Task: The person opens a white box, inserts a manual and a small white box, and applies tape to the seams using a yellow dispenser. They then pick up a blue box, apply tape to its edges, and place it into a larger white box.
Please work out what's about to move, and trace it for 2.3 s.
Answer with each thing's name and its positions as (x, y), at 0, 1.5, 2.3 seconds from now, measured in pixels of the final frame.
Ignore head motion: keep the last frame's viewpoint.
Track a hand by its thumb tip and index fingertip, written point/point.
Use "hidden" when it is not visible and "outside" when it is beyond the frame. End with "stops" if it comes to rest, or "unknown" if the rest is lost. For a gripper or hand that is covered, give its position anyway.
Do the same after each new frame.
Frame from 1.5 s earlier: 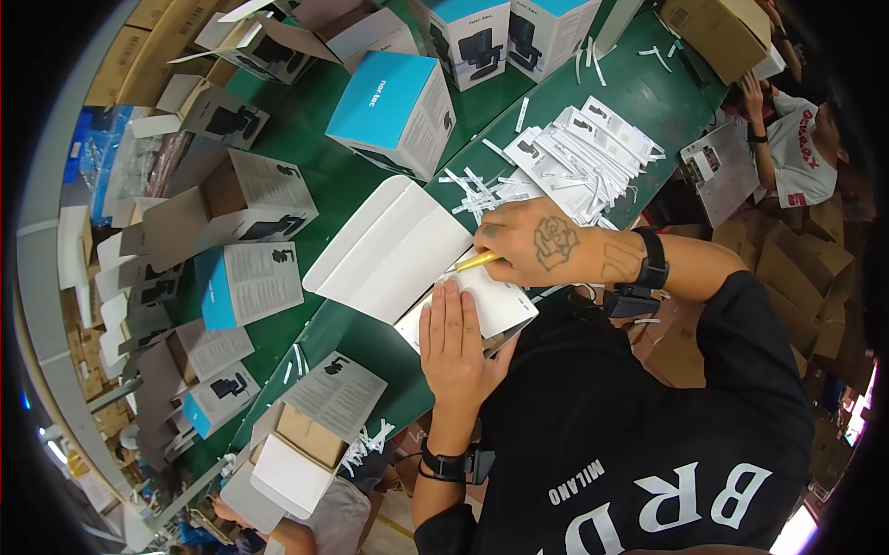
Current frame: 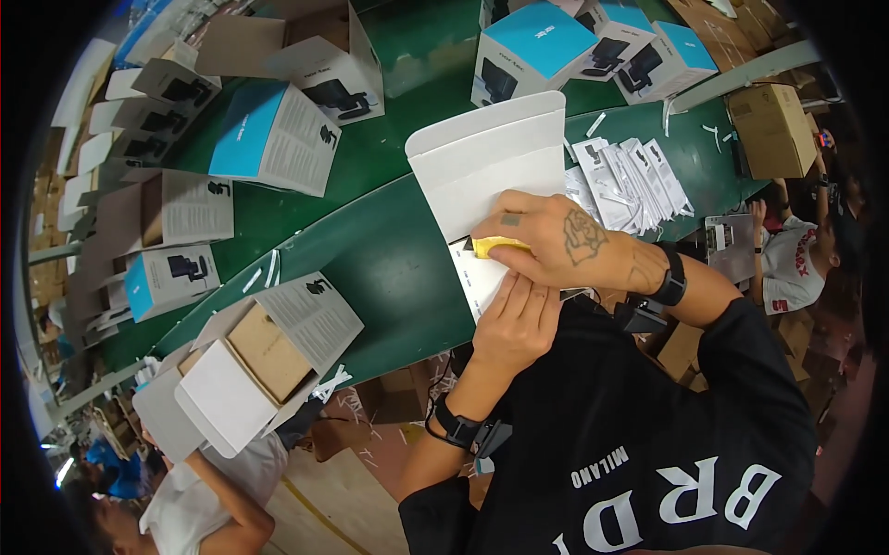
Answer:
yellow tape dispenser tool: (499, 247) (472, 288) (610, 157)
left hand: (553, 299)/(548, 280) (542, 310)/(534, 295) (535, 328)/(528, 306)
right hand: (498, 256)/(480, 237) (477, 304)/(462, 281) (575, 154)/(577, 120)

